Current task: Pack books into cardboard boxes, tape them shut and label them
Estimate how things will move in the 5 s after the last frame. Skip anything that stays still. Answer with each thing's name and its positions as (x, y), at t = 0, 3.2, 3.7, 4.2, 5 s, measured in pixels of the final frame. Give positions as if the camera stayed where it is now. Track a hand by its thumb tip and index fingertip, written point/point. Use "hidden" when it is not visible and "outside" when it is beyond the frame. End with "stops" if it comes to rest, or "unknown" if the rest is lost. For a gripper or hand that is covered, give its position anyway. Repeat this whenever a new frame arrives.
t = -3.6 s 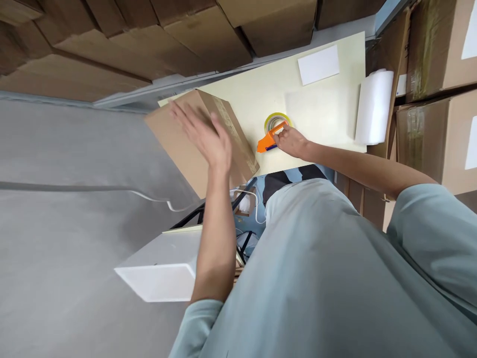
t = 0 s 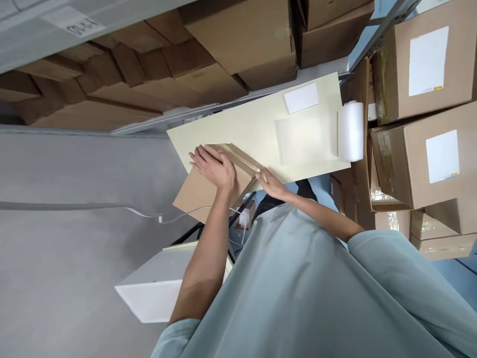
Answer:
brown cardboard box: (216, 182) (215, 147) (226, 152) (214, 139) (203, 139)
left hand: (219, 153)/(202, 144) (155, 172)/(189, 161) (175, 160)/(189, 162) (174, 141)/(164, 135) (292, 115)/(286, 102)
right hand: (255, 173)/(258, 168) (234, 181)/(245, 146) (237, 138)/(249, 135) (268, 115)/(275, 112) (313, 102)/(313, 100)

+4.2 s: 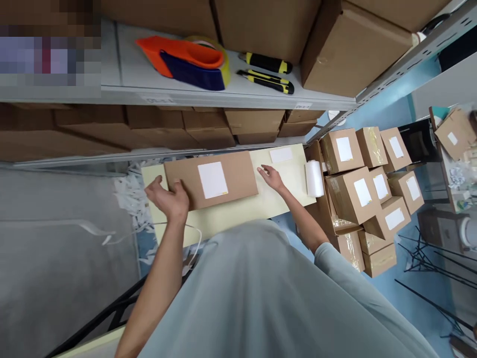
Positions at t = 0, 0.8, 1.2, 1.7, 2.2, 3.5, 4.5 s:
white label with yellow mark: (281, 155) (281, 155) (281, 155) (271, 156) (268, 159) (191, 192) (161, 194)
left hand: (180, 180)/(168, 175) (275, 166)/(270, 157) (277, 165)/(272, 160) (265, 153)/(265, 156) (265, 155)/(265, 160) (163, 239)/(178, 234) (134, 244)/(143, 242)
right hand: (263, 165)/(265, 163) (289, 159)/(288, 157) (292, 156)/(289, 158) (277, 159)/(274, 152) (272, 161)/(269, 152) (179, 207)/(208, 207) (161, 203)/(189, 198)

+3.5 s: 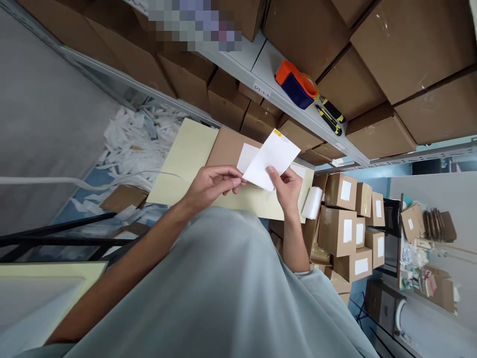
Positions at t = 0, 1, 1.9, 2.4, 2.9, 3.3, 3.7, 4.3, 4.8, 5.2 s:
white label with yellow mark: (271, 160) (253, 152) (202, 178) (197, 163) (221, 161) (238, 171) (249, 171) (257, 174) (255, 162) (251, 162)
left hand: (242, 180)/(242, 184) (232, 172)/(226, 175) (194, 172)/(198, 178) unknown
right hand: (267, 165)/(267, 177) (248, 157)/(253, 164) (200, 170)/(205, 176) (206, 178)/(212, 182) (225, 175)/(228, 181) (227, 192)/(227, 196) (249, 192)/(247, 195) (266, 178)/(265, 183) (264, 168)/(263, 172) (258, 165)/(258, 170)

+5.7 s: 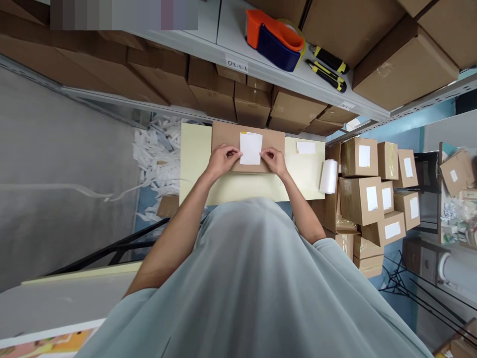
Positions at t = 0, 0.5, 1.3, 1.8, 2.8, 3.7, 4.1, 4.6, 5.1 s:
left hand: (241, 154)/(240, 154) (240, 154)/(239, 156) (241, 154)/(241, 157) (240, 154)/(239, 156) (250, 154)/(247, 134) stops
right hand: (258, 150)/(260, 155) (257, 151)/(260, 157) (259, 152)/(260, 157) (259, 152)/(260, 156) (252, 149)/(253, 135) stops

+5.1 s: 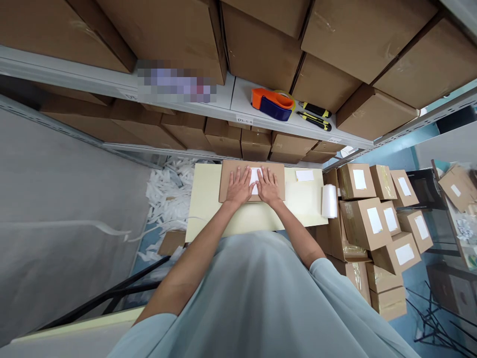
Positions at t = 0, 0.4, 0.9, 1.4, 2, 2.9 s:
left hand: (254, 183)/(251, 169) (254, 183)/(251, 169) (254, 183)/(251, 169) (254, 183)/(251, 169) (250, 188)/(249, 175) (223, 201)/(220, 197)
right hand: (257, 182)/(257, 170) (257, 181)/(257, 170) (257, 181)/(257, 170) (257, 181)/(256, 170) (257, 181)/(256, 170) (281, 200)/(283, 189)

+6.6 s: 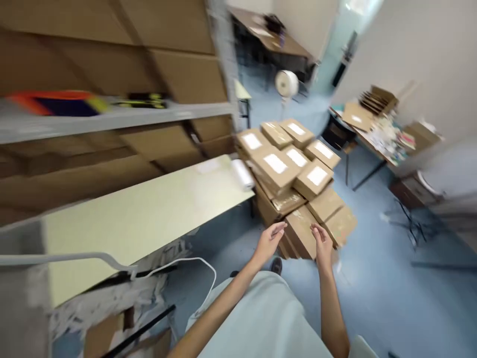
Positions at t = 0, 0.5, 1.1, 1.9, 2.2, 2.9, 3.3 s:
left hand: (284, 232)/(286, 226) outside unknown
right hand: (314, 230)/(312, 227) (115, 223)/(132, 212) outside unknown

